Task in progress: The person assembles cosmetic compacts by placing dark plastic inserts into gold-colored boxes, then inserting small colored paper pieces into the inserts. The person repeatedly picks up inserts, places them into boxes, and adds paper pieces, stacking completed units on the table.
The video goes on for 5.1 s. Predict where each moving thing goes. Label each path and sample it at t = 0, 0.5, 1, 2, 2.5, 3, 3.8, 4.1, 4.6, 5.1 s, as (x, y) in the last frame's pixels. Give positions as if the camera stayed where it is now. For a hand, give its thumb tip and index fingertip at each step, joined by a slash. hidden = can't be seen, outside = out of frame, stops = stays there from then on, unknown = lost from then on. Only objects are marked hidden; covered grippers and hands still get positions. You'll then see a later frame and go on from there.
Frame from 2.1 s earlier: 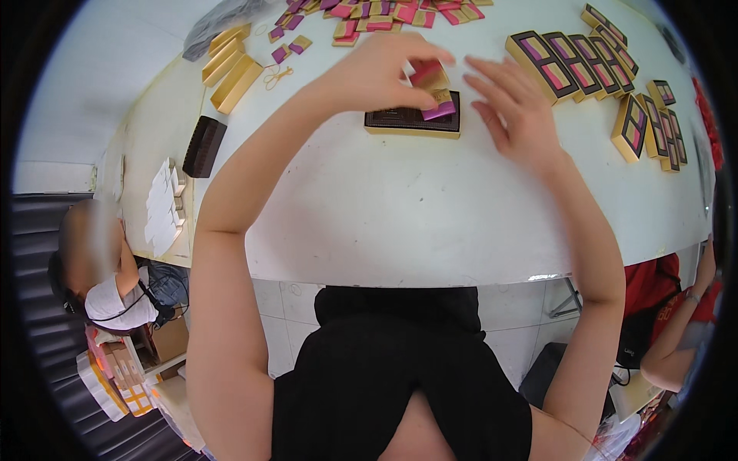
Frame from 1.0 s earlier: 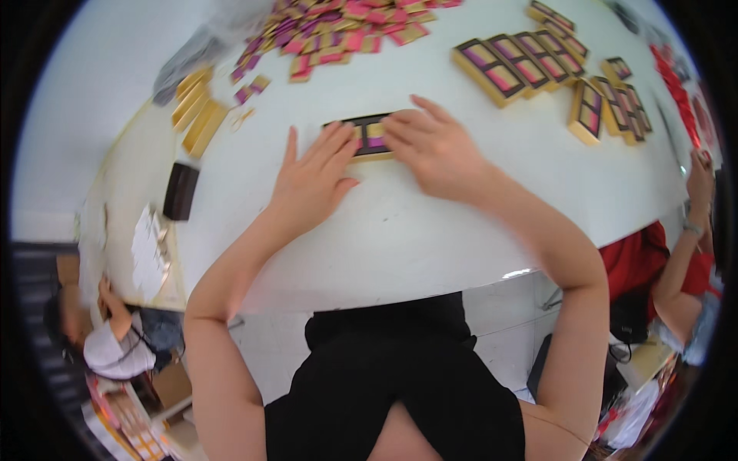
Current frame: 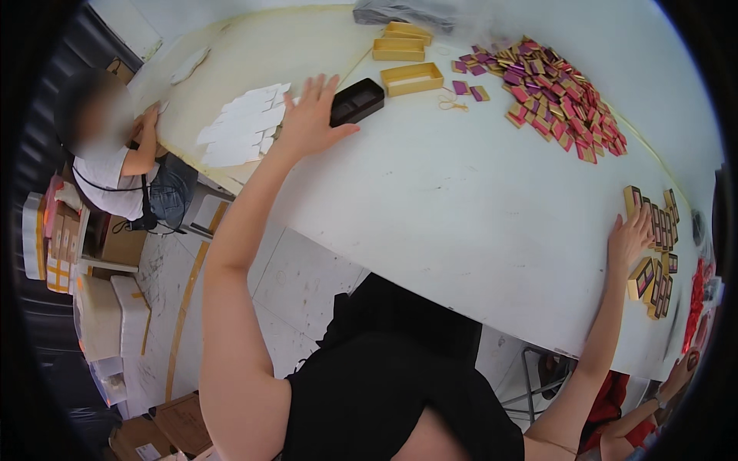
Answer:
stack of dark plastic inserts: (356, 103) (445, 129) (508, 208) (517, 187) (513, 185) (523, 181) (549, 183) (532, 175) (481, 161) (485, 160)
open gold box: (412, 78) (412, 78) (412, 78) (412, 78) (412, 78) (406, 76) (484, 270) stops
open gold box: (399, 50) (399, 50) (399, 50) (365, 56) (392, 53) (376, 60) (478, 225) stops
open gold box: (408, 32) (408, 32) (408, 32) (408, 32) (421, 37) (397, 36) (528, 222) (528, 222) (528, 222) (508, 204)
left hand: (352, 127)/(340, 81) (414, 134)/(437, 130) (476, 190)/(486, 154) (414, 75)/(410, 48) (409, 71)/(415, 29) (417, 67)/(398, 49) (549, 177)/(546, 165) (524, 154)/(527, 146) (468, 132)/(488, 141) (468, 129)/(488, 138)
right hand: (625, 219)/(640, 208) (526, 236)/(551, 200) (497, 220)/(514, 186) (497, 210)/(530, 176) (493, 209)/(527, 174) (505, 196)/(529, 173) (546, 198)/(549, 162) (549, 183)/(553, 158) (520, 221)/(521, 184) (510, 207)/(502, 186)

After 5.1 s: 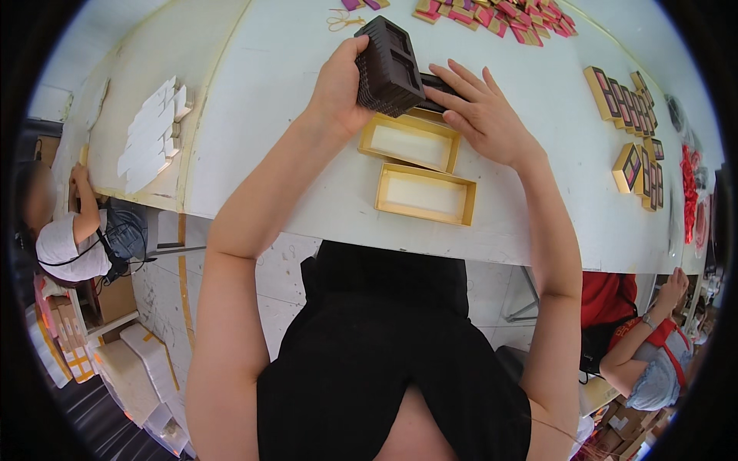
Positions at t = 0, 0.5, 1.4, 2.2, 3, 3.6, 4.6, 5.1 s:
stack of dark plastic inserts: (389, 67) (412, 59) (321, 119) (332, 120) (332, 111) (360, 93) (233, 24) (233, 24)
open gold box: (426, 195) (426, 195) (426, 195) (426, 195) (426, 195) (426, 195) (418, 194) (413, 185)
open gold box: (409, 142) (409, 142) (409, 142) (402, 138) (401, 132) (402, 114) stops
open gold box: (434, 108) (437, 100) (446, 82) stops
dark plastic insert: (441, 95) (444, 89) (451, 76) stops
dark plastic insert: hidden hidden (421, 125) (397, 118) (396, 113) (404, 109) stops
dark plastic insert: hidden hidden hidden hidden hidden (438, 90) (420, 188) (413, 177)
left hand: (360, 40)/(388, 42) (395, 33)/(396, 50) (281, 112)/(311, 88) (294, 108)/(326, 88) (292, 97)/(324, 80) (328, 76)/(328, 90) (392, 214)/(406, 168) (375, 200)/(401, 157)
right hand: (442, 110)/(425, 90) (439, 71)/(442, 44) (448, 145)/(433, 106) (421, 130)/(405, 99) (434, 131)/(411, 114) (430, 136)/(440, 73) (435, 212)/(418, 173) (454, 207)/(440, 190)

